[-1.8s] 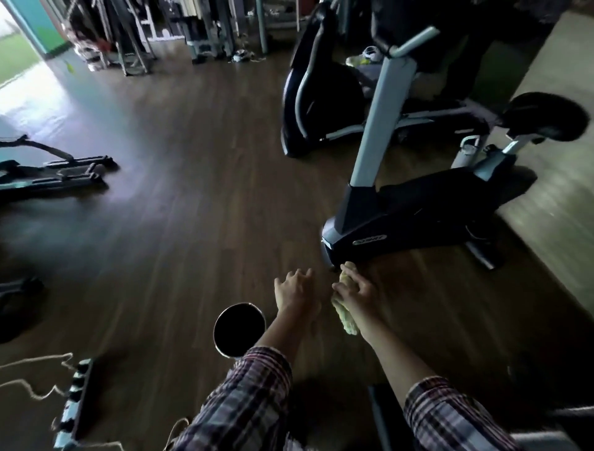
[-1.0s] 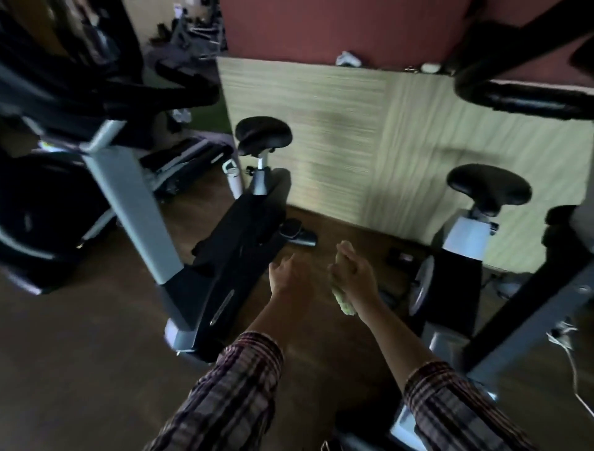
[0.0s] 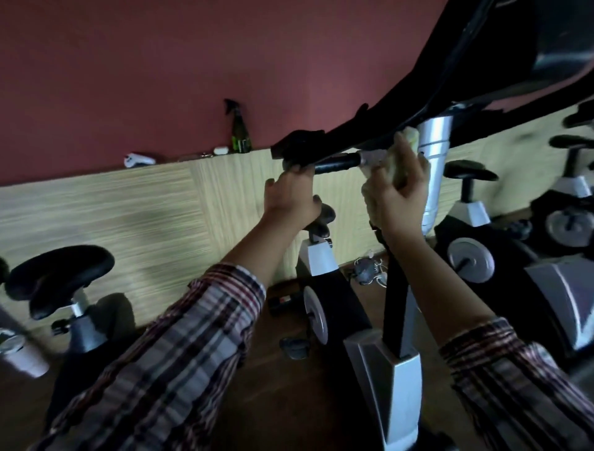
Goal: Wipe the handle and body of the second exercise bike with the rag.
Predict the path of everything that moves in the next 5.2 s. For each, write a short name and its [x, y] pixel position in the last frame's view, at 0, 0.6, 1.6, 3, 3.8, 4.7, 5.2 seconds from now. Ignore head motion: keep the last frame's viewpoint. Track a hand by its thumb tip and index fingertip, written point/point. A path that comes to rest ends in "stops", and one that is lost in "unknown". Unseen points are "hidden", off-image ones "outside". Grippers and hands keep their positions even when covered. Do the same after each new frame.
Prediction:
yellow-green rag: [399, 158] [501, 8] outside [501, 2] outside outside outside
left hand: [315, 192]/[310, 163] [375, 129]/[374, 103] [389, 127]/[383, 106] [385, 118]/[410, 79] [365, 126]/[408, 84] [346, 120]/[382, 83] [343, 125]/[374, 99]
right hand: [377, 164]/[394, 134] [467, 16]/outside outside outside outside [455, 9]/outside [452, 27]/outside

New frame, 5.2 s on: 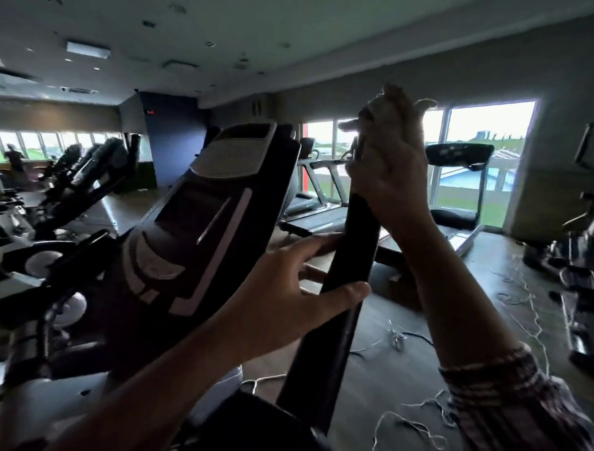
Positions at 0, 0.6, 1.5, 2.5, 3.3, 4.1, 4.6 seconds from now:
yellow-green rag: [385, 121] [390, 163] [389, 186] [342, 214] [328, 225] [324, 228] [322, 263]
left hand: [373, 293]/[365, 238] [363, 306]/[360, 246] [349, 339]/[350, 261] [302, 390]/[305, 329] [303, 391]/[313, 316] [286, 441]/[304, 365] outside/[285, 418]
right hand: [356, 161]/[342, 130] [345, 210]/[338, 181] [346, 225]/[340, 183] [315, 258]/[306, 247] [320, 255]/[315, 228] [316, 251]/[309, 256] [320, 307]/[304, 273]

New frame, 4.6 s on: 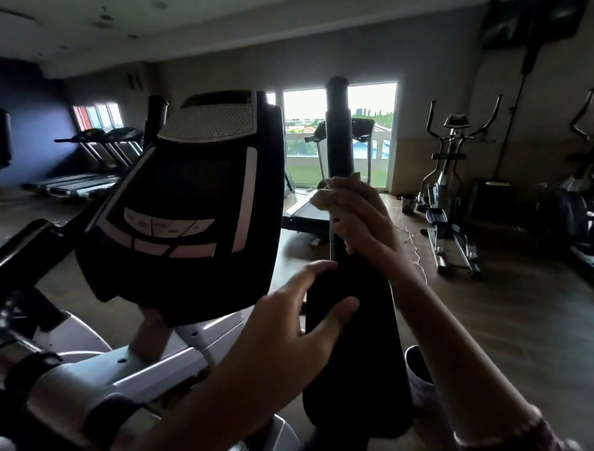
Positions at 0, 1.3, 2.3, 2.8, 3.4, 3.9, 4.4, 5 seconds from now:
yellow-green rag: [332, 193] [372, 268] [346, 254] [361, 252] [321, 257] [353, 280] [344, 319] [367, 393]
left hand: [362, 303]/[357, 270] [332, 296]/[329, 263] [336, 314]/[326, 271] [327, 357]/[313, 299] [330, 406]/[320, 334] outside/[331, 388] outside/[306, 441] outside
right hand: [336, 224]/[318, 204] [377, 251]/[356, 226] [360, 282]/[329, 266] [318, 286]/[297, 268] [323, 297]/[297, 272] [358, 325]/[323, 287] [316, 367]/[301, 307] [342, 438]/[351, 358]

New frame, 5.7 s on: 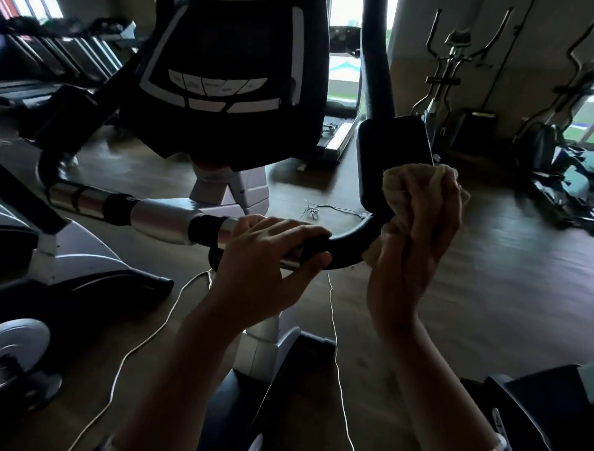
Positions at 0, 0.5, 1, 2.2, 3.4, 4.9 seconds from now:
yellow-green rag: [413, 193] [386, 228] [334, 228] hidden [222, 231] [324, 246]
left hand: [329, 251]/[331, 229] [295, 263]/[304, 224] [258, 258]/[274, 219] [196, 237]/[192, 204] [196, 234]/[199, 205] [227, 240]/[226, 215]
right hand: [391, 230]/[413, 180] [359, 251]/[401, 212] [308, 255]/[320, 211] [213, 215]/[217, 227] [189, 260]/[206, 210] [284, 269]/[305, 226]

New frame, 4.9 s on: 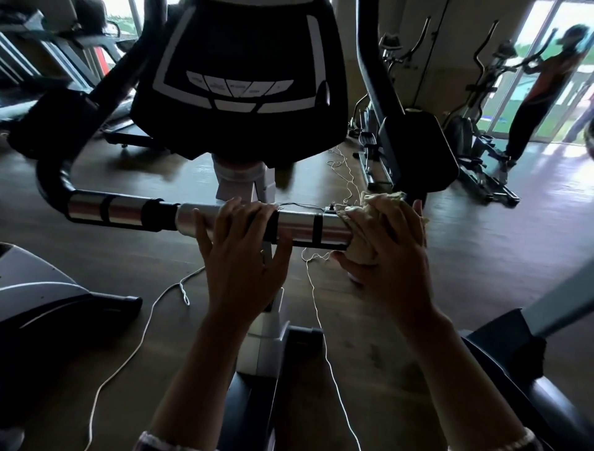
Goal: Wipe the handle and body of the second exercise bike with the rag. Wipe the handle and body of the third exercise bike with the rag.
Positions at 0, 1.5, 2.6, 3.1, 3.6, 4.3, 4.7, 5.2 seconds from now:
yellow-green rag: [371, 226] [508, 350] [465, 251] [458, 226] [457, 203] [533, 207] [571, 216] [555, 204]
left hand: [287, 230]/[274, 209] [467, 340]/[456, 320] [439, 250]/[435, 245] [438, 224]/[437, 221] [441, 200]/[442, 199] [517, 204]/[526, 204] [563, 216]/[577, 219] [576, 198]/outside
right hand: [335, 251]/[352, 211] [491, 342]/[500, 325] [457, 246]/[462, 240] [452, 221]/[458, 217] [454, 198]/[463, 197] [533, 202]/[544, 202] [575, 212]/[591, 215] [566, 202]/[577, 206]

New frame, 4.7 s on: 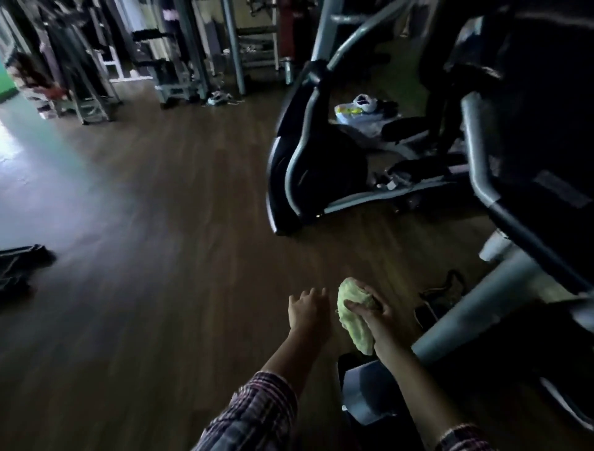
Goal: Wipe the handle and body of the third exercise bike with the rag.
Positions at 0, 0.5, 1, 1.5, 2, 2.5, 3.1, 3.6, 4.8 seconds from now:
yellow-green rag: [355, 312] [432, 374] outside hidden hidden hidden hidden hidden hidden
left hand: [324, 312]/[324, 291] [407, 327]/[428, 303] outside unknown
right hand: [343, 303]/[352, 284] [425, 352]/[455, 341] outside unknown

